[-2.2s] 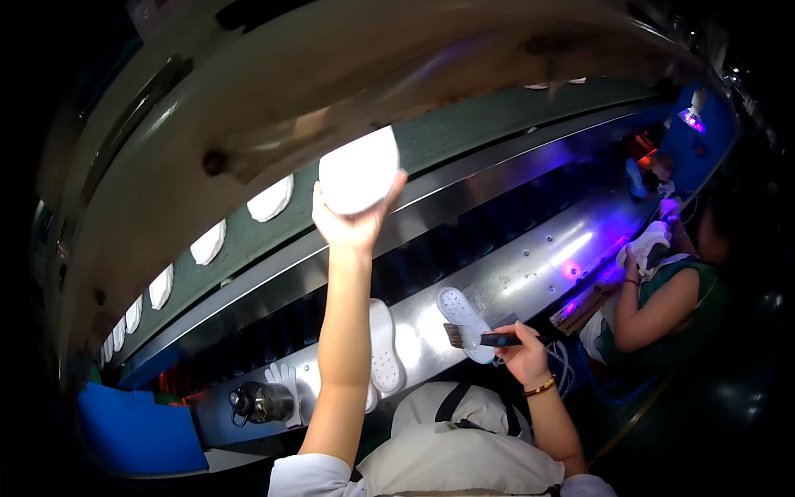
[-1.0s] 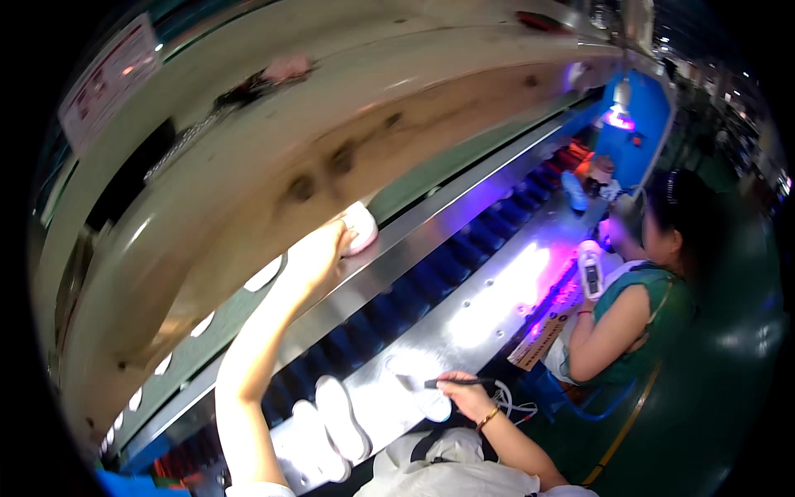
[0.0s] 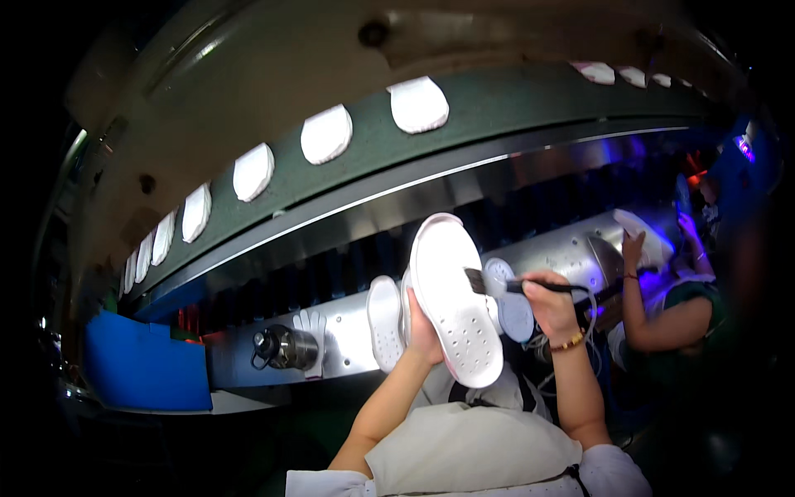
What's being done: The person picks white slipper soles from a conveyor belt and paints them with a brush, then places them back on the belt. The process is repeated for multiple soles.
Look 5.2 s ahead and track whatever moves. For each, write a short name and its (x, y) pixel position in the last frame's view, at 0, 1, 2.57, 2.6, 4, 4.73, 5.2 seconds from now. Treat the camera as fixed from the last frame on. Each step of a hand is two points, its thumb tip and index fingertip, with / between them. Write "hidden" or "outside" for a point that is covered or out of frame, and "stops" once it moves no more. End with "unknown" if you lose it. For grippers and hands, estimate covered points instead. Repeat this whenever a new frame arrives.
black-handled brush: (515, 286) (492, 311) (493, 321) (499, 332) (522, 316) (514, 278) (486, 275)
white and pink slipper sole: (455, 299) (441, 312) (388, 248) (386, 248) (471, 285) (444, 271) (429, 285)
left hand: (407, 292)/(462, 279) (393, 297)/(447, 284) (324, 259)/(399, 212) (322, 258)/(398, 211) (441, 269)/(468, 275) (384, 261)/(416, 265) (368, 258)/(432, 239)
right hand: (527, 289)/(524, 277) (486, 320)/(483, 310) (500, 332)/(495, 315) (501, 337)/(495, 320) (524, 326)/(511, 322) (516, 295)/(511, 283) (481, 284)/(476, 271)

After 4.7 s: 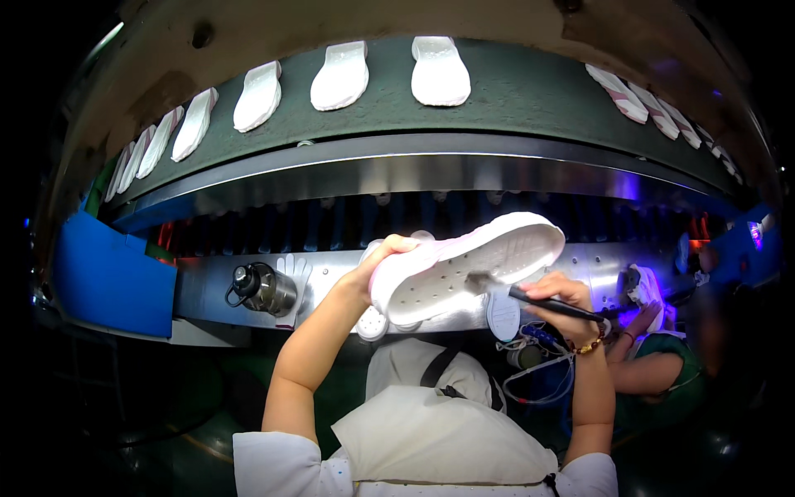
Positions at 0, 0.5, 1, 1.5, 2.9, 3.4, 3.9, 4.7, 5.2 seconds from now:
black-handled brush: (532, 297) (509, 288) (488, 305) (513, 324) (499, 322) (518, 344) (529, 327) (513, 280) (498, 299)
white and pink slipper sole: (466, 270) (446, 278) (429, 262) (401, 239) (492, 260) (468, 298) (445, 286) (451, 282) (464, 295)
left hand: (407, 243)/(439, 254) (391, 234)/(460, 231) (372, 225)/(434, 210) (330, 217)/(394, 189) (448, 258)/(471, 258) (445, 267)/(453, 290) (405, 267)/(419, 278) (415, 276)/(444, 281) (448, 284)/(469, 292)
right hand: (528, 313)/(529, 301) (502, 295)/(501, 281) (480, 310)/(481, 301) (497, 337)/(499, 322) (491, 343)/(486, 329) (511, 357)/(503, 350) (520, 336)/(513, 328) (510, 283)/(509, 274) (487, 298)/(496, 283)

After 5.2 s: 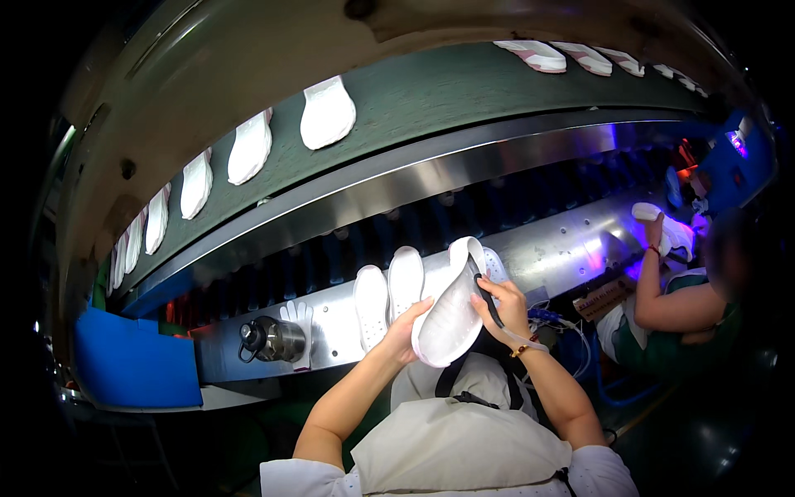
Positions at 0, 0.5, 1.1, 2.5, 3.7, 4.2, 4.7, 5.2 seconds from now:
black-handled brush: (487, 298) (500, 322) (569, 278) (557, 272) (481, 332) (473, 283) (484, 294) (498, 302)
white and pink slipper sole: (450, 304) (465, 282) (400, 83) stops
white and pink slipper sole: (533, 56) (533, 56) (533, 56) (420, 253) (411, 295) (432, 291) (389, 263) (374, 251)
left hand: (429, 299)/(455, 300) (436, 279)/(458, 285) (383, 113)/(424, 97) (351, 293)/(440, 267) (364, 290)/(418, 267) (376, 281)/(436, 259) (326, 281)/(391, 227) (310, 265)/(386, 209)
right hand: (475, 301)/(481, 283) (513, 308)/(497, 314) (606, 281)/(580, 276) (559, 273)/(557, 265) (474, 341)/(468, 332) (470, 293)/(461, 281) (482, 309)/(477, 294) (498, 317)/(492, 302)

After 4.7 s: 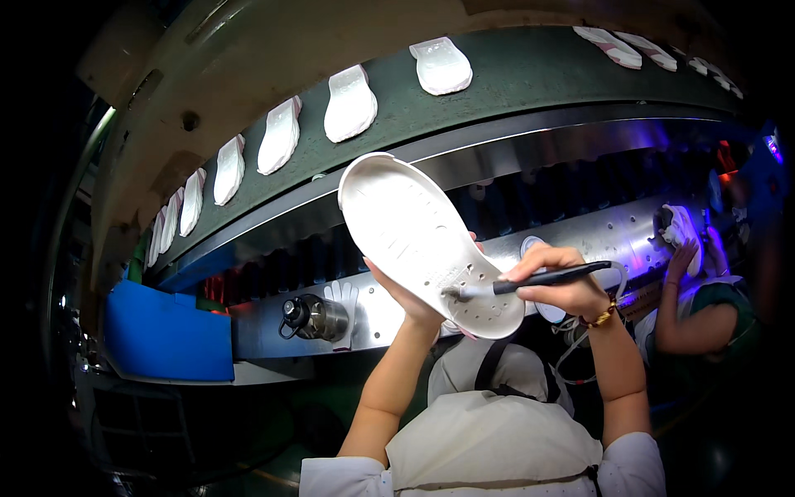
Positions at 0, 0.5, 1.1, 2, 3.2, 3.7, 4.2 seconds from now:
black-handled brush: (522, 282) (535, 292) (531, 313) (559, 290) (507, 273) (533, 327) (547, 294)
white and pink slipper sole: (429, 246) (414, 232) (418, 201) (509, 268) (468, 258) (452, 247) (438, 231)
left hand: (364, 261)/(432, 211) (349, 244)/(428, 192) (389, 253)/(460, 214) (469, 263)/(498, 270) (418, 241)/(463, 217) (394, 242)/(447, 204) (381, 240)/(420, 194)
right hand: (519, 298)/(514, 282) (533, 307)/(528, 291) (518, 327)/(510, 313) (555, 307)/(543, 301) (511, 276)/(506, 268) (522, 340)/(515, 328) (540, 305)/(535, 293)

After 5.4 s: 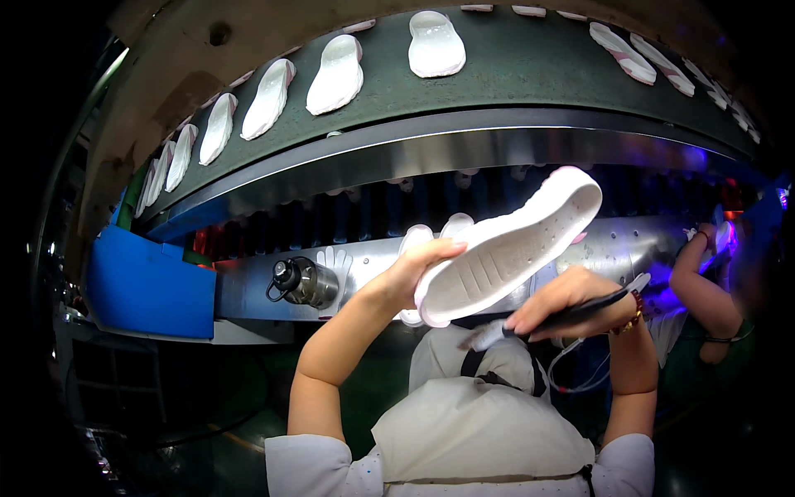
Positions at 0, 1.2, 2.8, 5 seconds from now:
black-handled brush: (540, 323) (562, 290) (604, 300) (506, 259)
white and pink slipper sole: (509, 248) (504, 262) (530, 46) (530, 46)
white and pink slipper sole: (622, 53) (622, 53) (622, 53) (487, 261)
left hand: (460, 241)/(488, 254) (451, 253)/(483, 260) (504, 66)/(552, 67) (437, 246)/(475, 231)
right hand: (536, 340)/(525, 330) (565, 302)/(555, 283) (609, 293)/(607, 289) (498, 265)/(499, 253)

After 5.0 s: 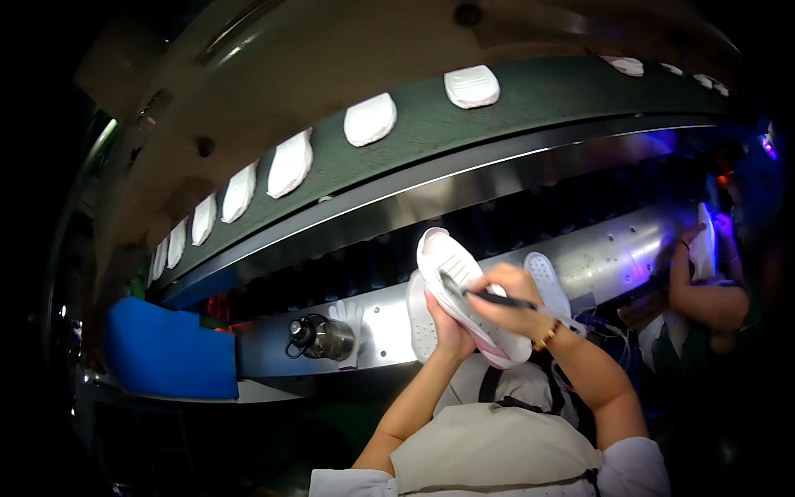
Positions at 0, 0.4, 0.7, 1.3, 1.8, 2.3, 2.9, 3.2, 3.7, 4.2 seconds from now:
black-handled brush: (484, 294) (518, 261) (522, 274) (527, 310) (537, 305) (537, 307) (545, 303) (554, 311) (575, 306) (571, 320)
white and pink slipper sole: (470, 298) (487, 310) (483, 298) (440, 259) (434, 241) (439, 224) (512, 227) (523, 267) (510, 286) (493, 280)
left hand: (422, 292)/(457, 270) (431, 291)/(490, 274) (426, 283)/(483, 262) (375, 279)/(439, 226) (362, 266)/(432, 210) (396, 272)/(461, 226) (462, 252)/(492, 248) (478, 281)/(506, 281) (465, 275)/(494, 281) (423, 266)/(464, 267)
right hand: (478, 301)/(477, 290) (508, 284)/(504, 275) (511, 298)/(504, 285) (527, 323)/(518, 309) (538, 322)/(533, 303) (532, 334)/(525, 315) (547, 328)/(537, 316) (558, 332)/(546, 325) (569, 323)/(561, 316) (569, 327)/(562, 316)

